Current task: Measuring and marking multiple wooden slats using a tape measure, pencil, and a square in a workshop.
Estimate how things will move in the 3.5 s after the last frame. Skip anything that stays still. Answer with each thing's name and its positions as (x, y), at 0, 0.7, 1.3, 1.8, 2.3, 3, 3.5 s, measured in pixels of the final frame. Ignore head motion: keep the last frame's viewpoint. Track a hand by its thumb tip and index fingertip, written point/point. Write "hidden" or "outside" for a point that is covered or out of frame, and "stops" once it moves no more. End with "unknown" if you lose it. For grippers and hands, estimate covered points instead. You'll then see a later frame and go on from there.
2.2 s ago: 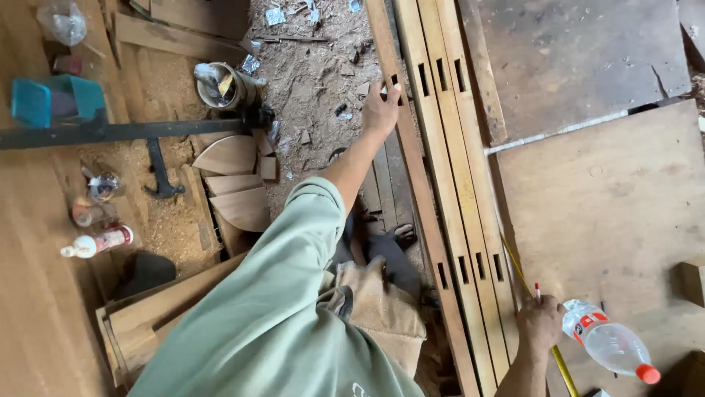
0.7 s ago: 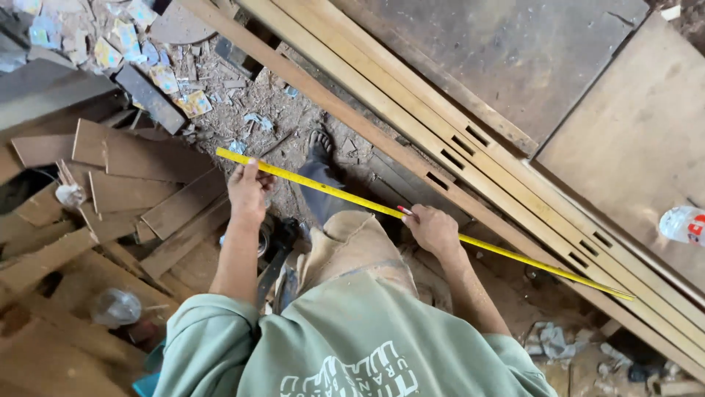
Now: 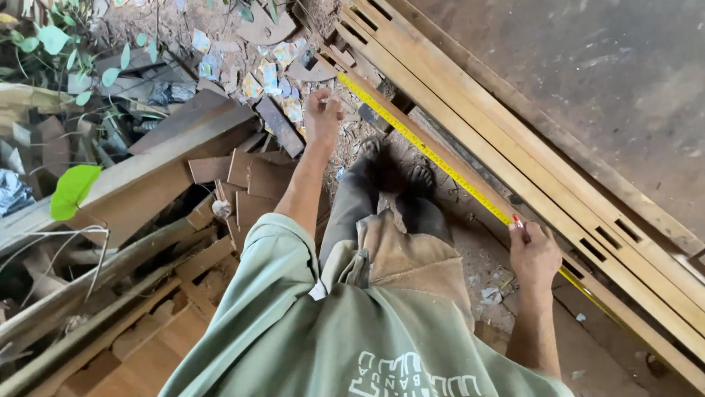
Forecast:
yellow measuring tape strip: (490, 206) (455, 162) (447, 150) (443, 147) (441, 145) stops
red-tipped pencil: (519, 224) (488, 186) (489, 180) (489, 182) (492, 183) (495, 185) (497, 187)
left hand: (334, 98)/(329, 93) (330, 41)/(336, 34) (340, 59)/(340, 48) (337, 52)/(333, 52) stops
right hand: (511, 227)/(522, 230) (483, 188)/(491, 192) (482, 183)/(489, 189) (482, 182)/(490, 191) (483, 184)/(493, 192) stops

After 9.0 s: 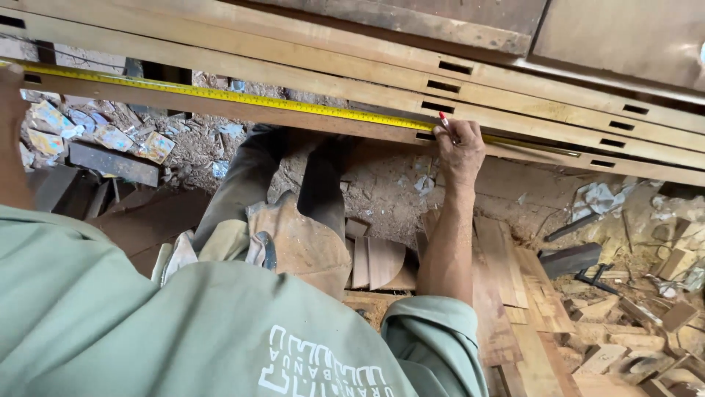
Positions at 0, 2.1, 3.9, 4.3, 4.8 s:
yellow measuring tape strip: (292, 106) (429, 187) outside outside (603, 222)
red-tipped pencil: (445, 122) (458, 291) (581, 275) (627, 274) (639, 258)
left hand: (15, 48)/(7, 49) (401, 183)/(387, 177) unknown
right hand: (439, 127)/(446, 127) (451, 295)/(447, 299) (574, 269)/(567, 269) (620, 270)/(615, 269) (632, 262)/(632, 263)

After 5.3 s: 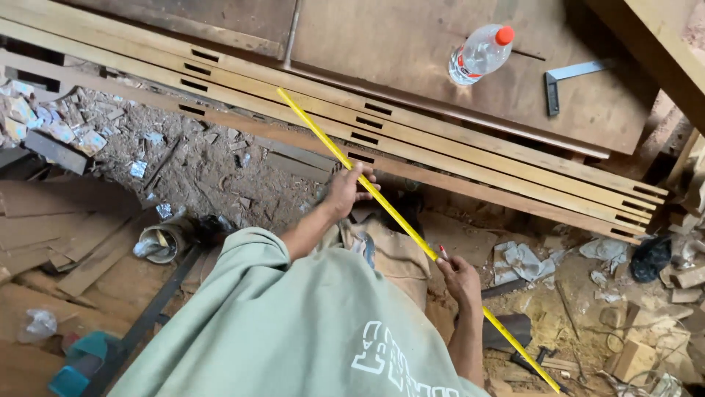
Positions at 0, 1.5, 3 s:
yellow measuring tape strip: (416, 238) (503, 172) (495, 168)
red-tipped pencil: (445, 255) (563, 180) (564, 178)
left hand: (361, 161)/(370, 169) (367, 134)/(357, 124) (367, 132)/(358, 126)
right hand: (438, 261)/(444, 267) (552, 182)/(562, 183) (555, 181)/(562, 180)

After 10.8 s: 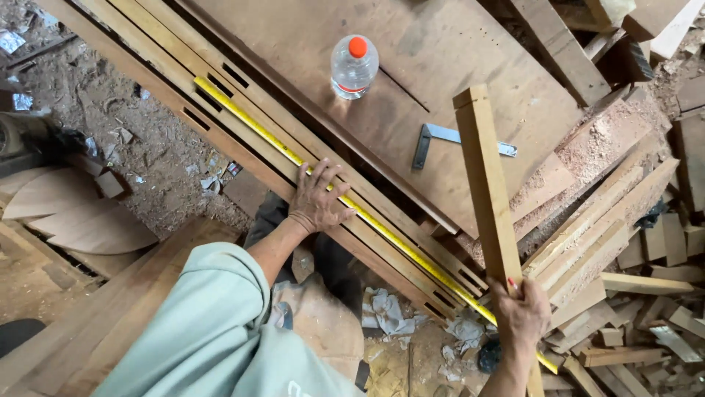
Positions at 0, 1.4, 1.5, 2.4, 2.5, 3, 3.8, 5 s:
yellow measuring tape strip: (374, 224) (233, 252) (234, 260) (302, 226) (313, 230) (328, 212) (301, 179) (291, 162)
red-tipped pencil: (513, 286) (321, 214) (320, 210) (335, 274) (352, 279) (367, 251) (375, 238) (375, 226)
short thick wooden beam: (499, 237) (304, 188) (301, 186) (313, 190) stops
left hand: (356, 211)/(346, 186) (251, 266)/(243, 256) (247, 263)/(238, 252) (292, 216)/(294, 195) (286, 205)/(287, 180) (187, 86)/(150, 49) (181, 74)/(178, 51) (178, 68)/(178, 52)
right hand: (489, 282)/(514, 303) (310, 232)/(334, 196) (310, 228)/(332, 194) (332, 272)/(339, 267) (350, 282)/(356, 272) (363, 242)/(369, 243) (370, 232)/(374, 238) (367, 224)/(373, 229)

